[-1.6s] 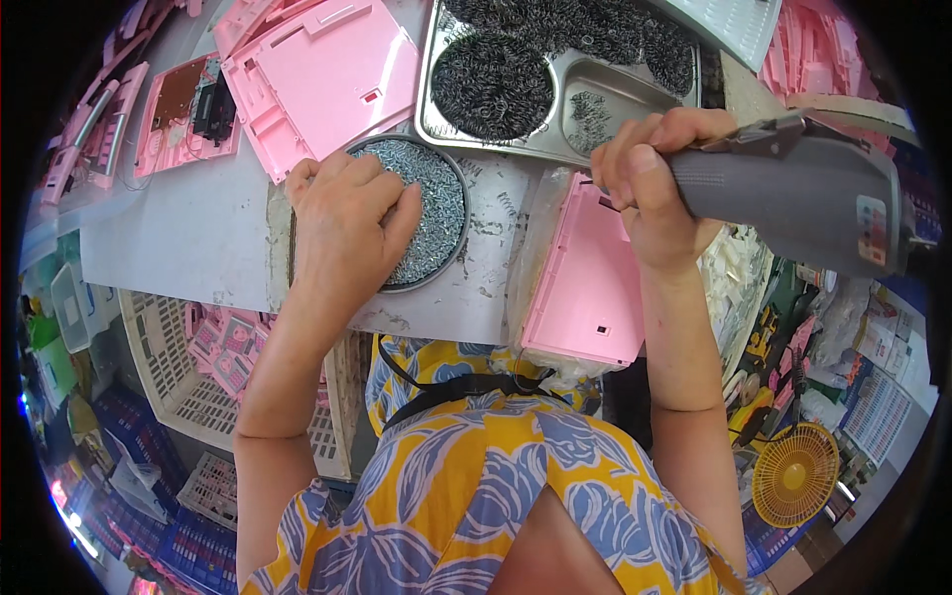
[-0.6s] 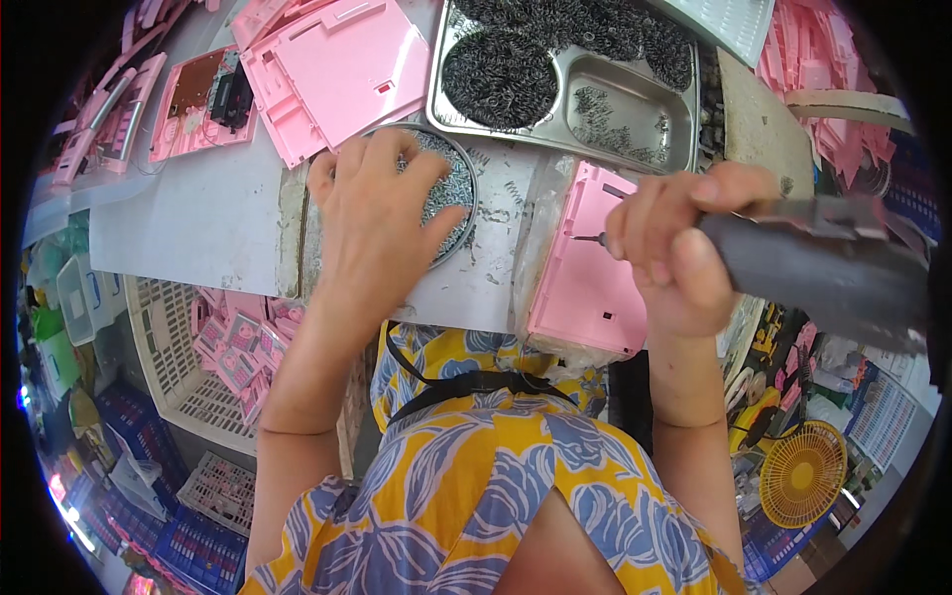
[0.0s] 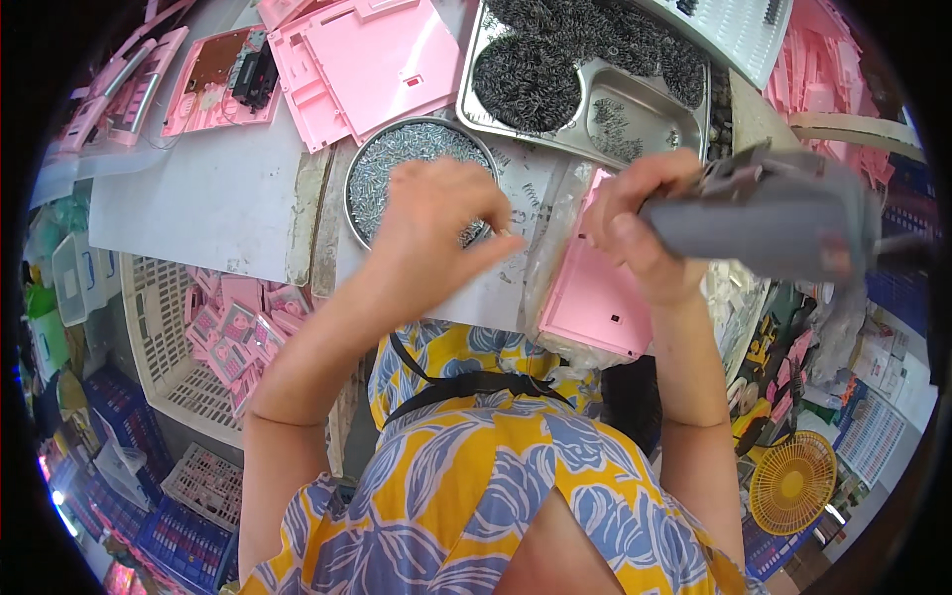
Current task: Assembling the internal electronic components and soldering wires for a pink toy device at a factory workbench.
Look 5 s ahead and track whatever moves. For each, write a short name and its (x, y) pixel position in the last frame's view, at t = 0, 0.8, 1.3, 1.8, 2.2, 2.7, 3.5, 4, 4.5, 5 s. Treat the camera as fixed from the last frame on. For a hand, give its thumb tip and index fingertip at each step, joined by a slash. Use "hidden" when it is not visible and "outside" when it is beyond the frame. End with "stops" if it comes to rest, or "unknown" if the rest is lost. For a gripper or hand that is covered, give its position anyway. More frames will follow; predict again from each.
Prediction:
gray electric screwdriver: (744, 223) (767, 394) (687, 458) (892, 390) (862, 296) (853, 259) hidden hidden (851, 165) (851, 165)
closed pink toy case: (598, 280) (598, 280) (598, 280) (612, 296) (229, 385) hidden hidden hidden hidden hidden
open pink toy housing with circuit board: (223, 80) (223, 80) (223, 80) (223, 80) (223, 80) (241, 85) (641, 268) (611, 265) (620, 262) (620, 262)
left hand: (507, 237)/(491, 226) (552, 303)/(579, 276) (538, 281)/(574, 267) (668, 258)/(683, 219) (210, 351)/(192, 339) (241, 56)/(230, 34) (561, 258)/(592, 174) (553, 258)/(589, 222) (616, 369)/(647, 346) (576, 379)/(594, 367)
right hand: (616, 220)/(643, 184) (656, 391)/(696, 334) (559, 385)/(584, 373) (872, 416)/(888, 349) (828, 299)/(833, 241) (818, 269)/(833, 206) (701, 291)/(665, 243) (646, 249)/(665, 246) (662, 430)/(682, 414) (598, 372)/(609, 334)

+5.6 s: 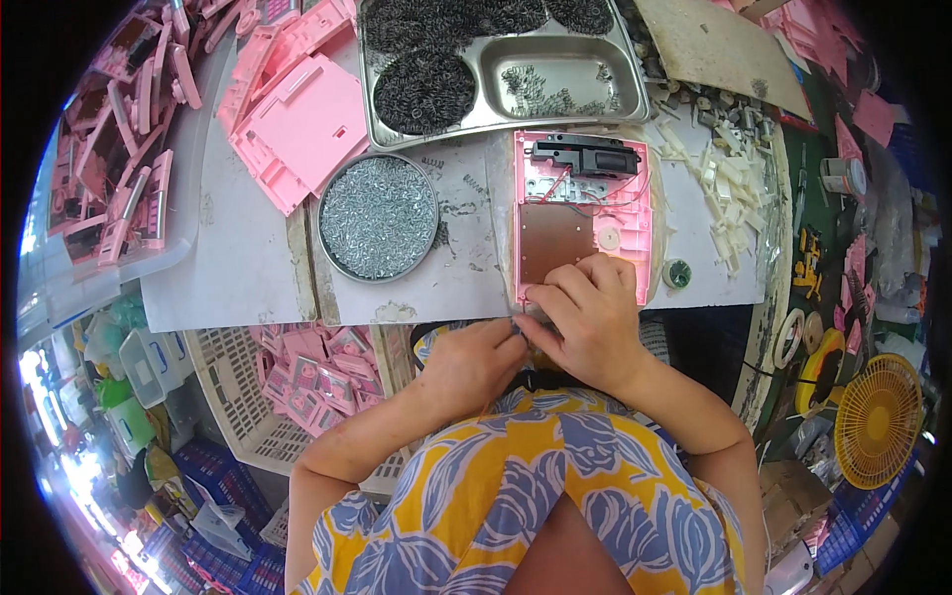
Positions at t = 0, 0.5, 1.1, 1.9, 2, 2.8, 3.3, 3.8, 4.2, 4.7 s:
white plastic latch: hidden hidden hidden hidden hidden hidden (767, 200) (649, 89) (671, 134) (677, 263)
left hand: (517, 359)/(511, 355) (524, 315)/(531, 298) (529, 325)/(529, 310) (515, 319)/(529, 299) (516, 319)/(530, 299) (525, 307)/(532, 284) (562, 99)/(565, 90) (571, 52)/(574, 46) (566, 138)/(577, 134) (631, 259)/(637, 250)
right hand: (532, 314)/(536, 296) (676, 159)/(679, 142) outside (623, 290)/(629, 275) (622, 290)/(629, 276) (669, 132)/(672, 114) (758, 203)/(756, 184) (634, 93)/(644, 102) (659, 161)/(657, 136) (676, 279)/(674, 239)

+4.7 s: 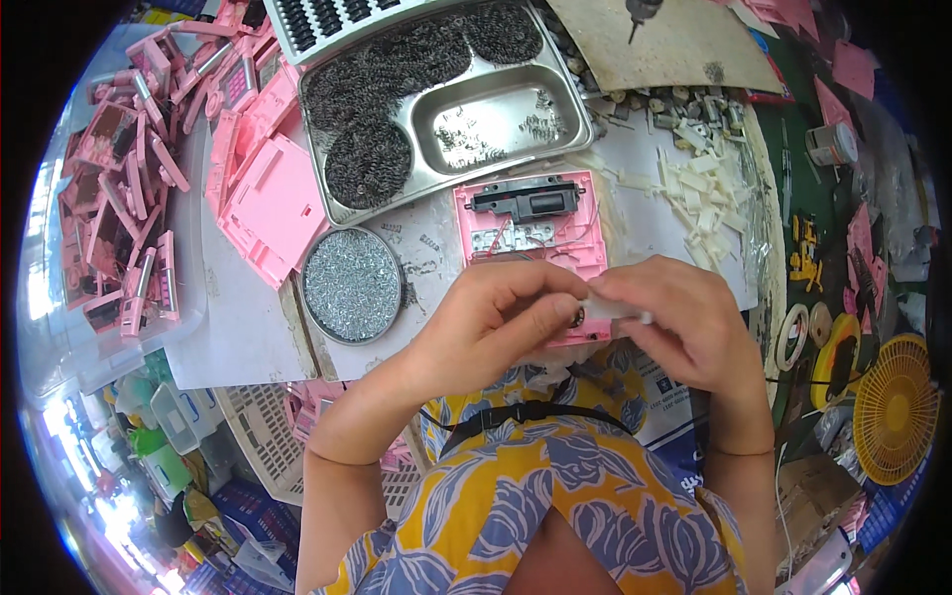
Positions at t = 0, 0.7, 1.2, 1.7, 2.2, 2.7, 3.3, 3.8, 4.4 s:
white plastic latch: (613, 308) (658, 253) (590, 279) (584, 279) (575, 276) stops
white plastic latch: hidden hidden hidden hidden hidden (660, 155) (672, 188) (571, 260) (699, 226)
left hand: (569, 307)/(581, 293) (577, 307)/(582, 298) (530, 322)/(534, 312) (535, 314)/(536, 304) (535, 326)/(541, 311) (541, 133)/(532, 123) (538, 120)/(526, 105) (510, 251)/(534, 242) (564, 246)/(552, 236)
right hand: (626, 316)/(611, 280) (664, 276)/(665, 246) (615, 292)/(606, 269) (603, 291)/(596, 268) (599, 269)/(595, 250) (670, 163)/(665, 145) (683, 208)/(680, 176) (602, 276)/(586, 249) (711, 246)/(696, 213)

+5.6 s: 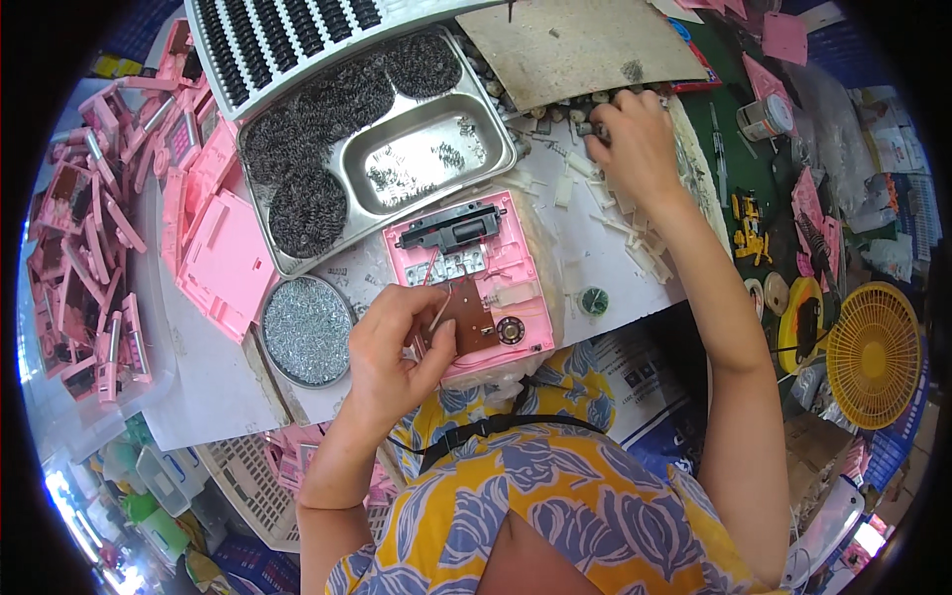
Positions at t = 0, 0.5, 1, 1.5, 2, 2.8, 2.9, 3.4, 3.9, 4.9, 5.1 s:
small silver motor: (599, 132) (616, 195) (642, 217) (583, 219) stops
left hand: (441, 319)/(437, 300) (596, 208)/(588, 180) (552, 49)/(554, 41) (564, 57)/(562, 43) (554, 184)/(551, 152) (552, 174)/(552, 170) (553, 174)/(553, 172) (544, 153)/(549, 174) (525, 123)/(520, 122) (462, 180)/(472, 197) (427, 267)/(438, 267)
right hand: (593, 137)/(602, 120) (607, 213)/(604, 186) (653, 237)/(631, 187) (605, 212)/(603, 184) (565, 149)/(577, 194) (563, 144)/(576, 179) (561, 150)/(576, 178) (567, 160)/(572, 161) (579, 44)/(594, 42) (565, 62)/(576, 55) (581, 97)/(586, 87)

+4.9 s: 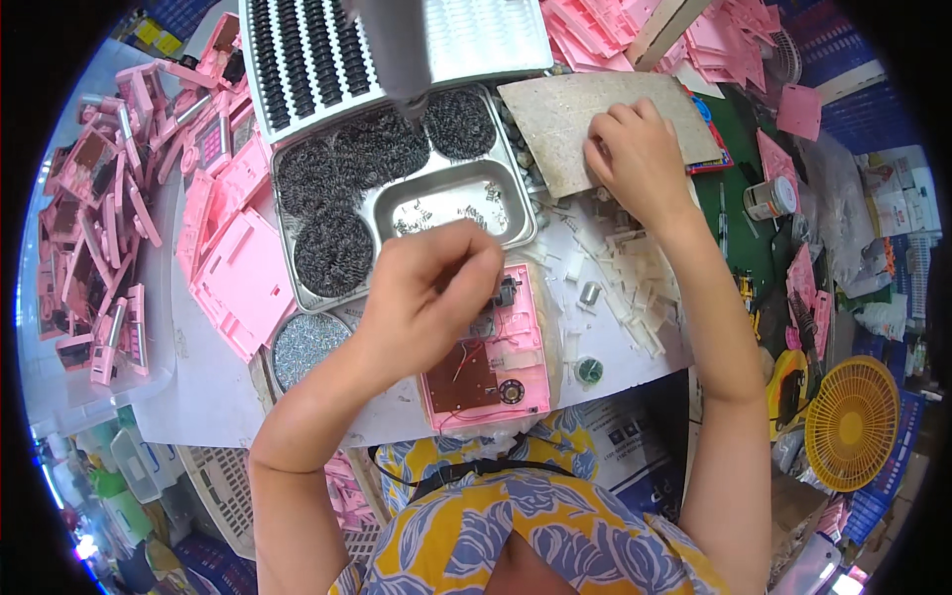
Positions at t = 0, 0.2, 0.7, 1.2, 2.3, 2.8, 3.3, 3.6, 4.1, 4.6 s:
small silver motor: (589, 295) (589, 295) (588, 290) hidden hidden (555, 420) (527, 414) (529, 427) (521, 437) (553, 393)
left hand: (489, 259)/(495, 274) (449, 332)/(457, 333) (443, 418)/(451, 407) (415, 420)/(416, 413) (449, 429)/(453, 421) (507, 437)/(513, 425) (507, 438)/(502, 397) (505, 433)/(503, 411) (494, 440)/(494, 427) (461, 404)/(457, 382)
right hand: (590, 143)/(602, 136) (601, 180)/(606, 170) (592, 307)/(595, 283) (579, 312)/(571, 290) (602, 379)/(590, 348) (558, 439)/(542, 388) (535, 435)/(513, 389) (531, 436)/(524, 412) (525, 446)/(517, 435) (554, 399)/(554, 387)

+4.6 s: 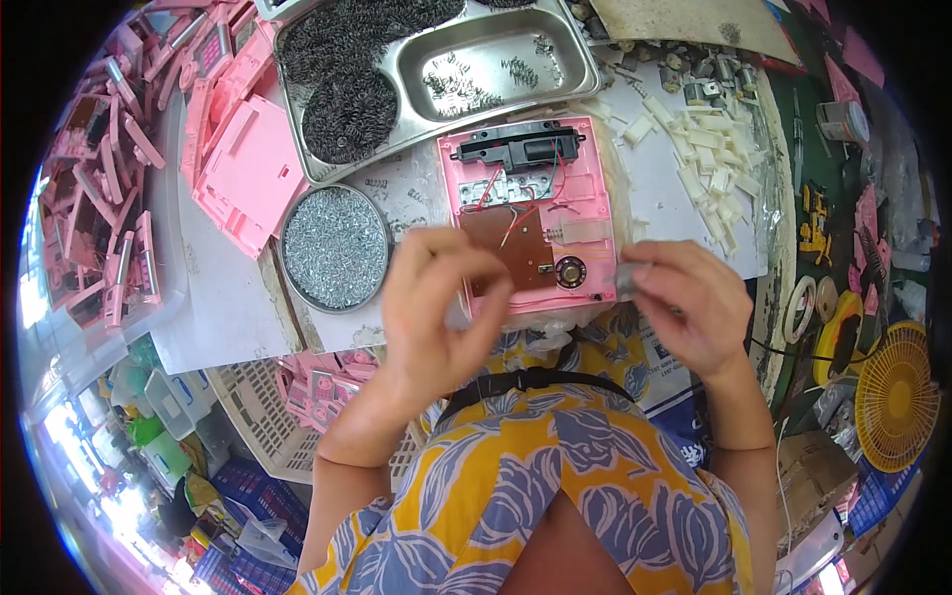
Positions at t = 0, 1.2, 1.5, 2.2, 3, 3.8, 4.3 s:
small silver motor: (628, 278) hidden hidden (571, 183) (580, 185) stops
left hand: (509, 289)/(505, 257) (500, 194)/(505, 182) (479, 189)/(473, 178) (518, 242)/(510, 219) (506, 220)/(504, 207) (548, 214)/(547, 205) (532, 207)/(538, 199)
right hand: (626, 289)/(632, 269) (570, 211)/(570, 187) (561, 201)/(565, 189) (574, 186)/(579, 180) (588, 206)/(591, 192) (584, 204)/(587, 191) (825, 257)/(828, 253)

